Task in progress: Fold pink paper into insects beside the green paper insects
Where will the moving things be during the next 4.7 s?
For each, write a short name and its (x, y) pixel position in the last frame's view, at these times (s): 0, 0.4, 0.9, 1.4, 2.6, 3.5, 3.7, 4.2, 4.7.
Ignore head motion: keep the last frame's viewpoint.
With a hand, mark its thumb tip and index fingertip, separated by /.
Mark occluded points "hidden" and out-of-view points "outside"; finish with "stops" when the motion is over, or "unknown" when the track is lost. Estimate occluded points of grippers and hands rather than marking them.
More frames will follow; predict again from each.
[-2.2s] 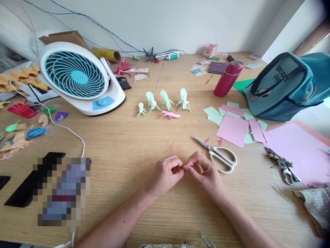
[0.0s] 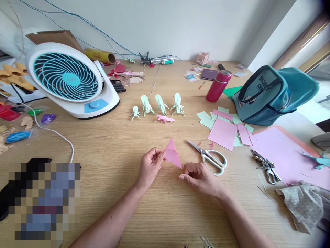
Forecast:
small folded pink paper: (172, 154) (183, 166) (182, 169) (183, 173) (177, 173) (181, 167) (181, 166) (178, 170) (177, 173)
left hand: (166, 152)/(163, 159) (176, 162)/(173, 167) (177, 166)/(174, 171) (176, 167)/(175, 173) (176, 164)/(175, 169) (174, 160)/(175, 161) (173, 161)/(175, 161) (172, 161)/(173, 162) (176, 168)/(174, 167)
right hand: (179, 176)/(191, 182) (186, 161)/(186, 167) (179, 169)/(181, 173) (180, 167)/(183, 171) (180, 169)/(183, 173) (188, 162)/(191, 173) (188, 161)/(190, 172) (183, 167)/(185, 174) (181, 171)/(182, 176)

